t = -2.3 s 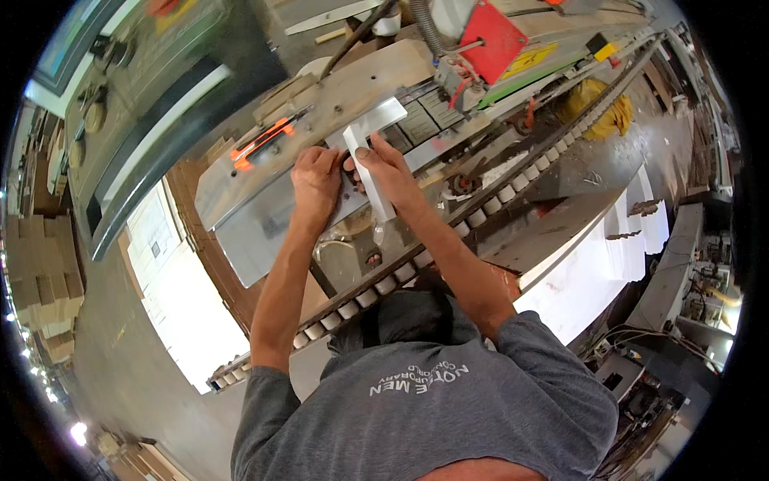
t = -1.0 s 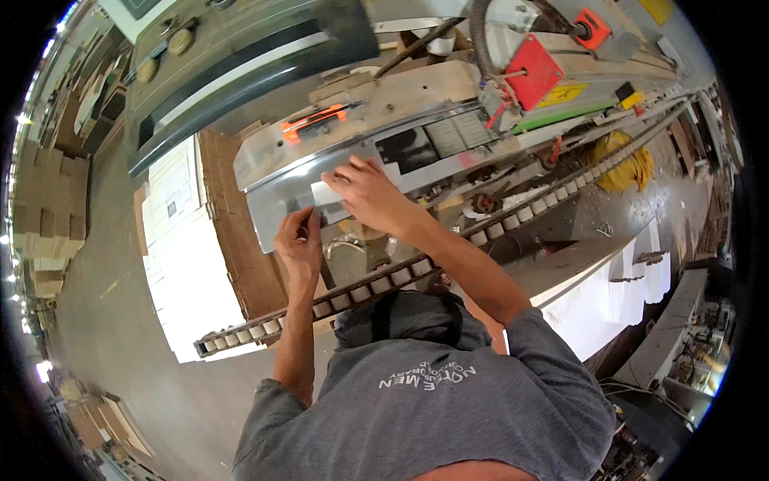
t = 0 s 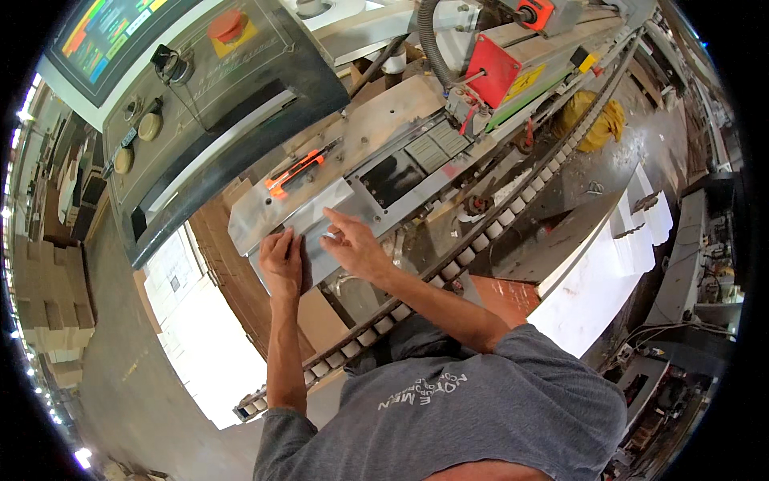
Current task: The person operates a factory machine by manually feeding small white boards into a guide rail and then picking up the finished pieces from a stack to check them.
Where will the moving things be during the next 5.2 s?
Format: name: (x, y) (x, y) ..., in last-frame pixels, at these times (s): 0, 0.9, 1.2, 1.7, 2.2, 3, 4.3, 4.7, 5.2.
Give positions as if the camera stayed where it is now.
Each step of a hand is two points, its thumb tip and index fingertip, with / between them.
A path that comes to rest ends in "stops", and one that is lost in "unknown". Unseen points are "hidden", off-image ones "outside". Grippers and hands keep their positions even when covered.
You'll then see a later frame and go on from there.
small white board: (318, 207) (373, 165) (414, 136) (430, 124) hidden hidden hidden hidden hidden
small white board: hidden hidden hidden hidden (638, 233) (487, 196) (352, 180) (408, 141) (433, 123)
left hand: (296, 238)/(290, 230) (349, 194)/(346, 187) (392, 164)/(390, 158) (424, 133)/(418, 126) (426, 213)/(426, 206) (415, 252)/(411, 245) (329, 210)/(327, 206) (386, 168)/(384, 164) (430, 135)/(427, 134)
right hand: (323, 241)/(330, 211) (370, 190)/(380, 164) (409, 158)/(420, 135) (467, 202)/(470, 179) (636, 242)/(649, 233) (502, 211)/(496, 189) (352, 212)/(360, 181) (399, 165)/(409, 141) (454, 191)/(457, 166)

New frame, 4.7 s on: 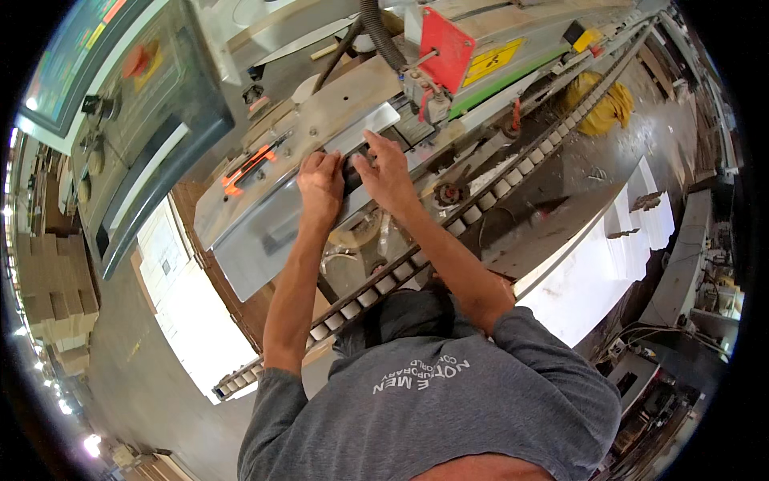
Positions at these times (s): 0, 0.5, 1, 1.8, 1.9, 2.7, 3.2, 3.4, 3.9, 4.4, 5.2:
small white board: (364, 130) (396, 108) hidden hidden hidden hidden hidden hidden hidden hidden hidden
small white board: hidden hidden (637, 251) (425, 190) (399, 195) (286, 189) (319, 162) (348, 141) (388, 110) hidden hidden
left hand: (340, 159)/(338, 156) (393, 121)/(390, 119) (357, 187)/(355, 180) (346, 243)/(343, 234) (338, 246)/(334, 237) (268, 222)/(261, 215) (296, 194)/(293, 190) (323, 172)/(321, 169) (383, 129)/(383, 122) (364, 186)/(361, 181) (405, 228)/(399, 224)
right hand: (355, 156)/(367, 129) (412, 185)/(417, 157) (627, 247)/(640, 236) (446, 210)/(438, 183) (418, 211)/(406, 186) (299, 220)/(299, 190) (320, 197)/(327, 165) (347, 174)/(355, 144) (393, 155)/(398, 127) (595, 237)/(606, 223) (586, 230)/(600, 215)

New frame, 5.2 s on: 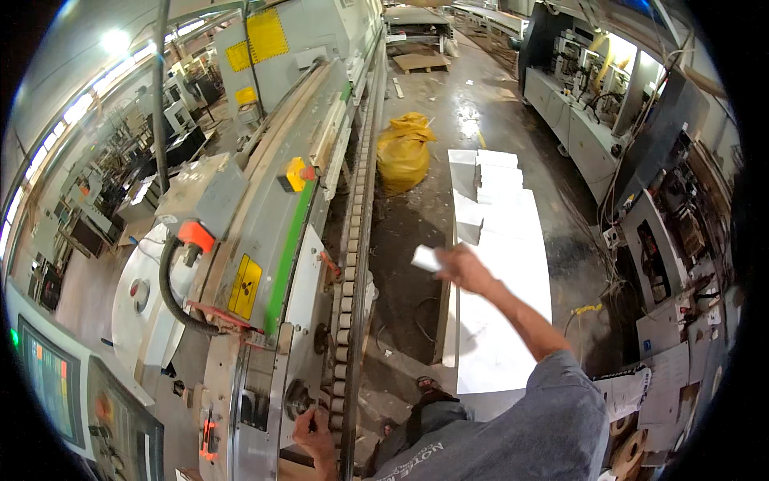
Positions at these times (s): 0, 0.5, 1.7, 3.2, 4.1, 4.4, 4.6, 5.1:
small white board: (430, 260) (270, 423) (242, 403) hidden hidden hidden hidden hidden
small white board: hidden hidden hidden (494, 228) (252, 424) (241, 430) (242, 430) (241, 405)
left hand: (317, 411)/(314, 411) (291, 457)/(286, 453) (248, 427)/(242, 426) (321, 409)/(318, 404) (292, 465)/(285, 462) (262, 469)/(253, 466) (251, 457)/(239, 454) (248, 430)/(243, 428)
right hand: (439, 278)/(437, 256) (283, 427)/(265, 419) (259, 420)/(249, 401) (498, 234)/(495, 216) (259, 435)/(234, 431) (264, 442)/(249, 428) (259, 443)/(249, 424) (257, 423)/(248, 402)

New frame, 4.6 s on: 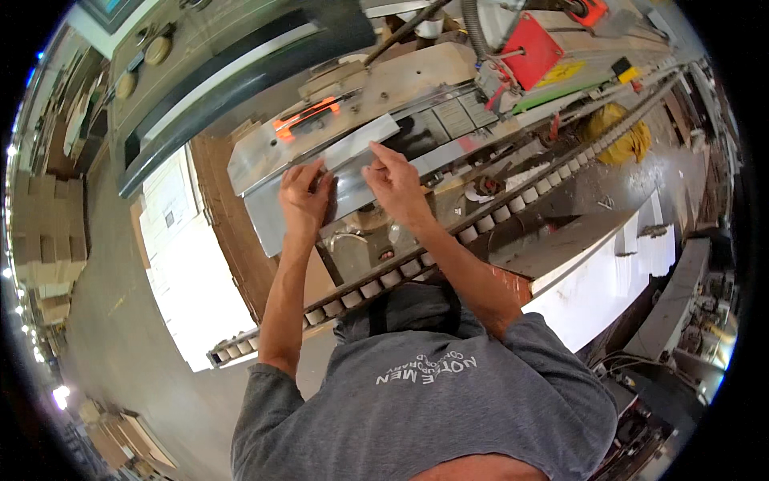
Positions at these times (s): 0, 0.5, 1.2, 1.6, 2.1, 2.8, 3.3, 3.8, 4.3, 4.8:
small white board: (361, 142) (391, 122) (462, 94) hidden hidden hidden hidden hidden hidden hidden
small white board: hidden hidden hidden hidden (626, 266) (379, 171) (367, 138) (382, 126) (445, 100) hidden
left hand: (328, 174)/(321, 160) (361, 148)/(359, 141) (453, 106)/(449, 100) (441, 163)/(442, 154) (457, 194)/(459, 187) (383, 220)/(382, 212) (330, 184)/(324, 175) (355, 151)/(352, 144) (422, 118)/(421, 114) (454, 105)/(452, 95)
right hand: (366, 171)/(374, 145) (387, 153)/(400, 126) (472, 151)/(477, 127) (612, 253)/(623, 246) (622, 272)/(631, 262) (392, 182)/(381, 160) (377, 174)/(379, 148) (383, 157)/(394, 129) (440, 128)/(452, 107) (542, 210)/(553, 191)

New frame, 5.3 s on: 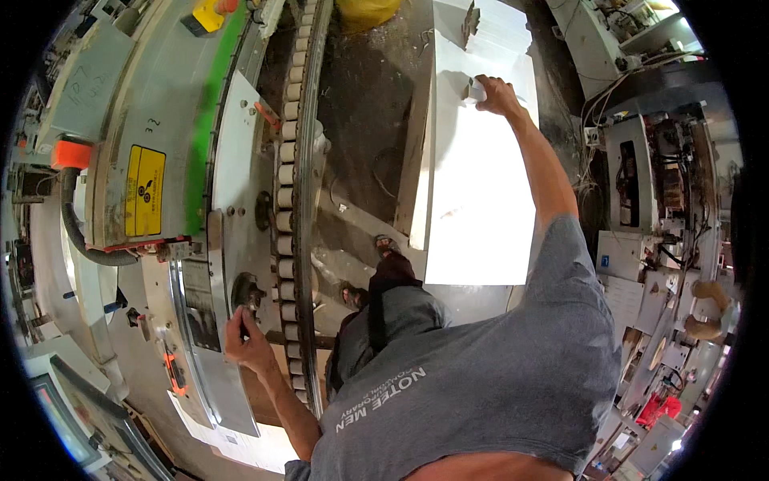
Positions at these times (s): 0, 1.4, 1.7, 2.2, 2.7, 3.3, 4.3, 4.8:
small white board: (479, 90) (219, 340) (201, 367) (200, 352) (183, 279) hidden hidden hidden
small white board: hidden hidden hidden hidden hidden hidden (273, 275) (198, 349)
left hand: (243, 313)/(240, 310) (251, 383)/(246, 380) (238, 399)/(232, 399) (215, 375)/(209, 376) (197, 307)/(196, 307) (192, 283)/(182, 280) (252, 365)/(245, 363) (238, 396)/(230, 396)
right hand: (478, 107)/(476, 77) (233, 352)/(198, 359) (232, 372)/(208, 365) (222, 374)/(210, 349) (201, 307)/(189, 277) (340, 243)/(327, 228) (304, 273)/(276, 262) (215, 343)/(198, 338)

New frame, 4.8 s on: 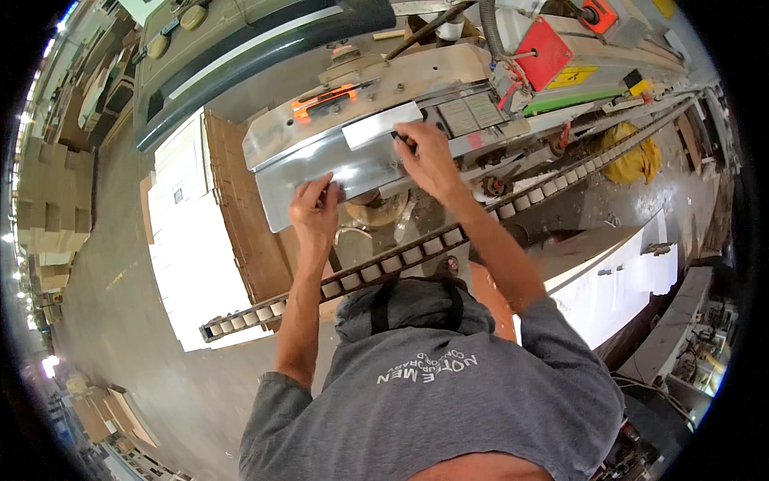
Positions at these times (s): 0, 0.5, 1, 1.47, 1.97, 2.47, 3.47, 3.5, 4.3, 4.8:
small white board: (382, 125) (385, 120) (440, 101) (469, 93) hidden hidden hidden hidden hidden hidden
small white board: hidden hidden hidden hidden hidden (576, 291) (368, 131) (352, 135) (385, 121) (458, 97)
left hand: (334, 186)/(330, 176) (355, 144)/(353, 135) (411, 122)/(411, 117) (456, 108)/(455, 104) (441, 120)/(441, 114) (447, 163)/(450, 158) (321, 177)/(319, 170) (319, 175)/(317, 169) (354, 142)/(352, 137) (433, 115)/(432, 109)
right hand: (400, 144)/(399, 123) (375, 154)/(387, 128) (426, 130)/(441, 107) (465, 130)/(476, 109) (584, 265)/(599, 255) (569, 303)/(581, 290) (359, 143)/(353, 131) (357, 143)/(351, 129) (385, 151)/(397, 127) (454, 119)/(465, 101)

